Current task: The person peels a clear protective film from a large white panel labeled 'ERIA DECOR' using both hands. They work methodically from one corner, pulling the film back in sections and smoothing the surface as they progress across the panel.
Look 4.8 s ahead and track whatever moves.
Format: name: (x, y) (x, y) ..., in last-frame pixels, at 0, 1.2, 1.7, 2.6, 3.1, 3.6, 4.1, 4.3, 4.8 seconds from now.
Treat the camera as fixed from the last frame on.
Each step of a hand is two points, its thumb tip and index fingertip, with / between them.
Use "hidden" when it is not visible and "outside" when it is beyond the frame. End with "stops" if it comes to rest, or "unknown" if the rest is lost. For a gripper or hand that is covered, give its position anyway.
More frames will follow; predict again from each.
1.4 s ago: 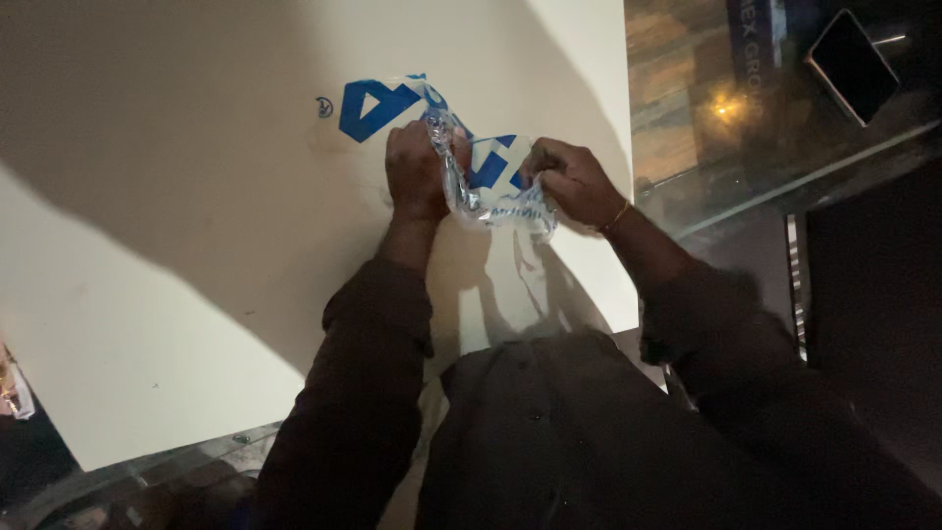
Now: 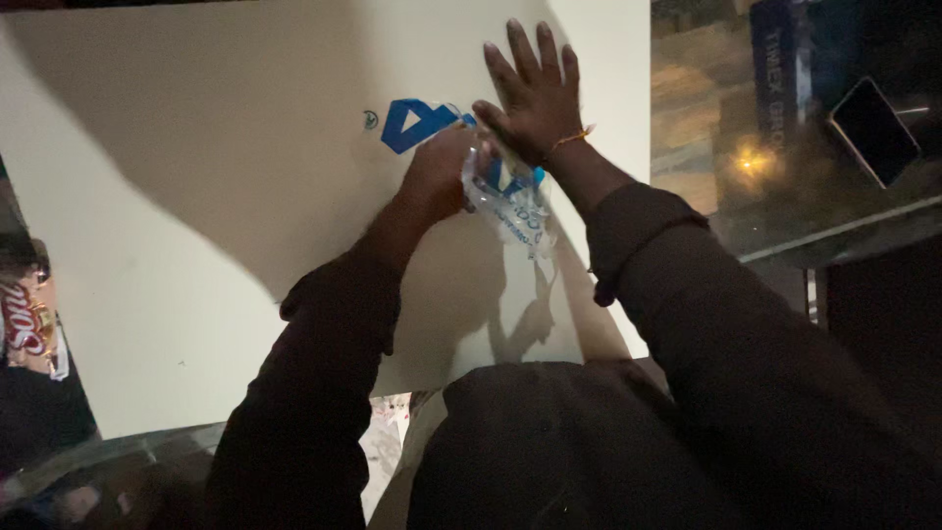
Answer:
clear protective film with blue lettering: (500, 191) outside hidden hidden hidden hidden hidden hidden hidden
left hand: (494, 154)/(498, 150) (182, 469)/(190, 465) (356, 451)/(352, 453) (430, 183)/(427, 178) (425, 173)/(420, 170) (451, 203)/(433, 151) (453, 171)/(439, 147) (454, 165)/(438, 138) (476, 174)/(454, 140)
right hand: (480, 108)/(492, 49) (488, 96)/(500, 32) (626, 144)/(623, 128) (563, 184)/(580, 142) (449, 214)/(464, 180) (450, 181)/(468, 175) (462, 191)/(474, 152) (467, 193)/(477, 174) (491, 149)/(500, 148)

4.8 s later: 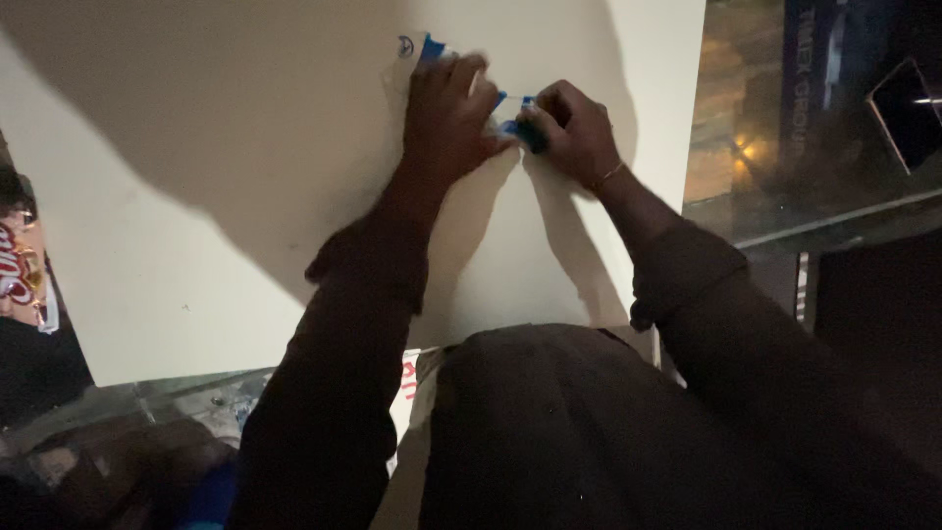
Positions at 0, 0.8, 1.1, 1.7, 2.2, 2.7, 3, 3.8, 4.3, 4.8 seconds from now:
film scrap with blue letter R: (523, 127) (533, 112) (540, 114) (543, 109) (567, 107) hidden hidden hidden hidden hidden
narrow blue film scrap: (565, 106) (565, 106) (565, 106) (565, 106) (565, 101) (564, 97) (575, 103) (588, 91) (592, 84) hidden
left hand: (509, 136)/(491, 96) (520, 119)/(508, 100) (535, 131)/(528, 104) (536, 100)/(535, 84) (554, 105)/(552, 91) (557, 88)/(552, 72) (569, 123)/(572, 92) (584, 92)/(576, 81) (593, 93)/(578, 77) (542, 94)/(532, 82)
right hand: (528, 109)/(536, 109) (535, 127)/(543, 114) (551, 121)/(555, 110) (564, 112)/(566, 105) (580, 101)/(591, 66) (575, 109)/(581, 103) (585, 102)/(592, 93) (604, 107)/(615, 97) (616, 88)/(622, 84) (555, 91)/(563, 86)

